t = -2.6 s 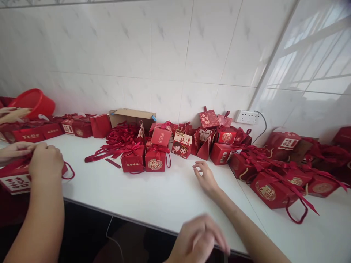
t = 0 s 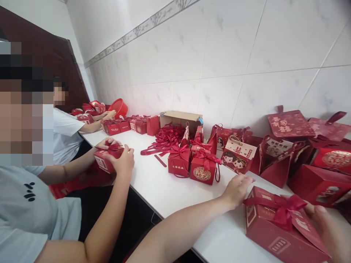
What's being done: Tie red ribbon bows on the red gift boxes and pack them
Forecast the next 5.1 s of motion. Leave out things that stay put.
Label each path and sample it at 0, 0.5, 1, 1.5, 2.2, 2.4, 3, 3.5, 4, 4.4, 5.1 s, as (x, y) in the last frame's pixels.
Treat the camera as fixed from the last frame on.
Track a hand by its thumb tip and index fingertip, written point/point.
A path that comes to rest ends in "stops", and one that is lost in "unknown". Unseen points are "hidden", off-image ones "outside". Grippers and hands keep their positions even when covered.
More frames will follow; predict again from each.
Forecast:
red gift box with ribbon bow: (281, 228) (276, 216) (268, 210) (276, 211) (279, 210) (281, 212) (279, 223) (321, 255) outside (300, 262) outside
left hand: (251, 177)/(259, 184) (262, 180)/(266, 192) (255, 175)/(252, 171) (257, 175)/(256, 182) (257, 177)/(251, 183) (254, 174)/(248, 183) (253, 175)/(248, 184) (276, 127)/(261, 140) outside/(340, 139) (279, 211)/(267, 199) outside

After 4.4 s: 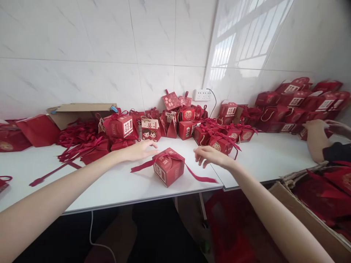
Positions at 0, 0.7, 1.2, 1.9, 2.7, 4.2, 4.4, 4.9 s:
red gift box with ribbon bow: (169, 167) (174, 177) stops
left hand: (159, 150)/(156, 149) (168, 175)/(159, 177) (163, 169)/(154, 175) (164, 168)/(159, 176) (169, 158)/(171, 166) (174, 160)/(176, 165) (174, 158)/(176, 163) (171, 159)/(172, 166)
right hand: (190, 150)/(197, 158) (186, 167)/(189, 167) (193, 174)/(196, 179) (178, 157)/(176, 164) (173, 163)/(171, 157) (177, 160)/(180, 162) (179, 162)/(179, 163) (178, 163)/(174, 167)

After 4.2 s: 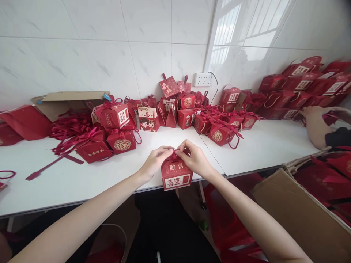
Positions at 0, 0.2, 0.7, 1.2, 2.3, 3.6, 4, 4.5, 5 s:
left hand: (174, 151)/(176, 156) (174, 149)/(176, 153) (171, 150)/(173, 157) (162, 158)/(160, 162) (162, 165)/(157, 170) (160, 164)/(154, 166) (157, 165)/(168, 162) (162, 163)/(173, 163) (172, 159)/(176, 154)
right hand: (177, 151)/(180, 153) (179, 153)/(180, 154) (178, 154)/(175, 158) (189, 157)/(187, 156) (179, 165)/(187, 169) (180, 150)/(186, 152) (163, 152)/(163, 155) (181, 152)/(187, 161) (171, 144)/(178, 149)

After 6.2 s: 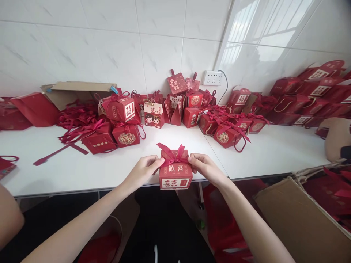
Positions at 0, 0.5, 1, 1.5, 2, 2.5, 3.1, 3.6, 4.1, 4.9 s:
red gift box with ribbon bow: (175, 169) (175, 170) (166, 163) (168, 162) (168, 163) (165, 161) (166, 161) (166, 162) (171, 165) (165, 171)
left hand: (163, 158)/(154, 170) (163, 158)/(156, 168) (143, 146)/(139, 140) (157, 158)/(155, 152) (162, 169)/(159, 181) (164, 174)/(164, 185) (160, 151)/(152, 158) (163, 155)/(155, 165) (166, 154)/(156, 165) (162, 181)/(161, 190)
right hand: (187, 157)/(195, 168) (191, 158)/(196, 166) (200, 165)/(195, 177) (179, 162)/(185, 177) (173, 176)/(172, 191) (174, 174)/(172, 184) (170, 185)/(174, 196) (175, 170)/(169, 167) (171, 190)/(178, 199) (168, 180)/(173, 145)

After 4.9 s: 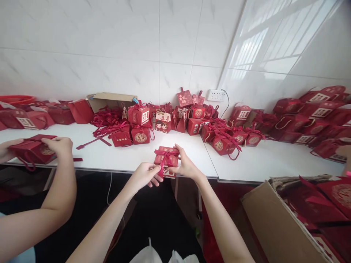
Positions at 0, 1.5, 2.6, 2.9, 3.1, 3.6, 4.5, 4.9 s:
red gift box with ribbon bow: (167, 161) (167, 155) (167, 145) (169, 147) stops
left hand: (163, 167)/(162, 174) (164, 143)/(164, 145) (165, 143)/(163, 146) (167, 146)/(164, 146) (167, 147)/(164, 145) (166, 148)/(166, 142) (163, 152)/(171, 147) (163, 142)/(157, 150)
right hand: (168, 169)/(174, 144) (169, 166)/(174, 141) (166, 156)/(160, 156) (163, 161)/(158, 161) (162, 167)/(161, 164) (171, 160)/(177, 172) (182, 167)/(184, 175) (183, 139)/(186, 152)

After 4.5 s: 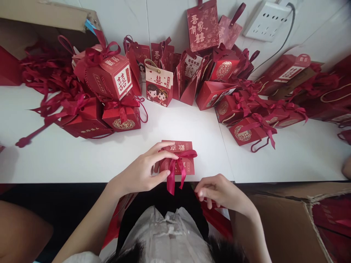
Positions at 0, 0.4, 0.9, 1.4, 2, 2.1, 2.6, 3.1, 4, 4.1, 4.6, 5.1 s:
red gift box with ribbon bow: (177, 159) (177, 158) (176, 157) (176, 157) (177, 158) (177, 158) (177, 158) (177, 158) (311, 171) (341, 186) outside outside
left hand: (166, 171)/(179, 160) (164, 147)/(154, 161) (163, 148)/(154, 161) (162, 154)/(155, 158) (170, 167)/(170, 169) (168, 169)/(172, 172) (156, 184)/(160, 187) (163, 151)/(158, 159) (223, 136)/(221, 138) (235, 142)/(232, 144) (232, 142)/(228, 143) (233, 144)/(229, 144)
right hand: (196, 191)/(197, 196) (199, 143)/(201, 161) (192, 152)/(195, 162) (195, 160)/(196, 157) (183, 164)/(186, 150) (183, 164)/(186, 151) (182, 167)/(187, 151) (184, 180)/(192, 136) (312, 202)/outside outside outside outside

